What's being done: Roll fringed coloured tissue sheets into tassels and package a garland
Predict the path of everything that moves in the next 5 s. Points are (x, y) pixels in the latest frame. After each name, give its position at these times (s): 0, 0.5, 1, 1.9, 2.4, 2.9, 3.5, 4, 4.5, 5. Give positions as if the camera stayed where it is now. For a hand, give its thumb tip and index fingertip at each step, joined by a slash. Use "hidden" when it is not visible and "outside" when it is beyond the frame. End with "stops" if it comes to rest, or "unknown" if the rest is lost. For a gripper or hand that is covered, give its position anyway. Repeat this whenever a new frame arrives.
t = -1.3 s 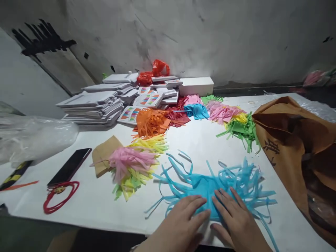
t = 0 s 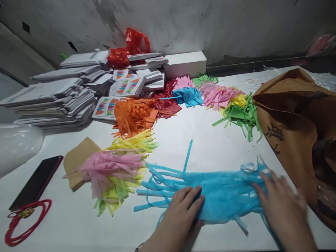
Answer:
blue fringed tissue sheet: (216, 196) (211, 196) (209, 193) (210, 193) (210, 191) (211, 195) (205, 194) (203, 193) (198, 193) (202, 195)
left hand: (197, 218)/(205, 199) (193, 209)/(204, 204) (193, 178)/(189, 185) (199, 196)/(203, 193) (197, 190)/(202, 189) (196, 189)/(202, 188) (192, 188)/(193, 191) (191, 176)/(187, 183) (191, 174)/(187, 179) (192, 185)/(193, 190)
right hand: (252, 185)/(258, 172) (224, 211)/(214, 203) (220, 179)/(219, 177) (221, 189)/(214, 184) (219, 220)/(201, 210) (256, 210)/(247, 193) (222, 190)/(215, 190) (216, 174)/(220, 186) (208, 181)/(203, 183) (212, 192)/(206, 192)

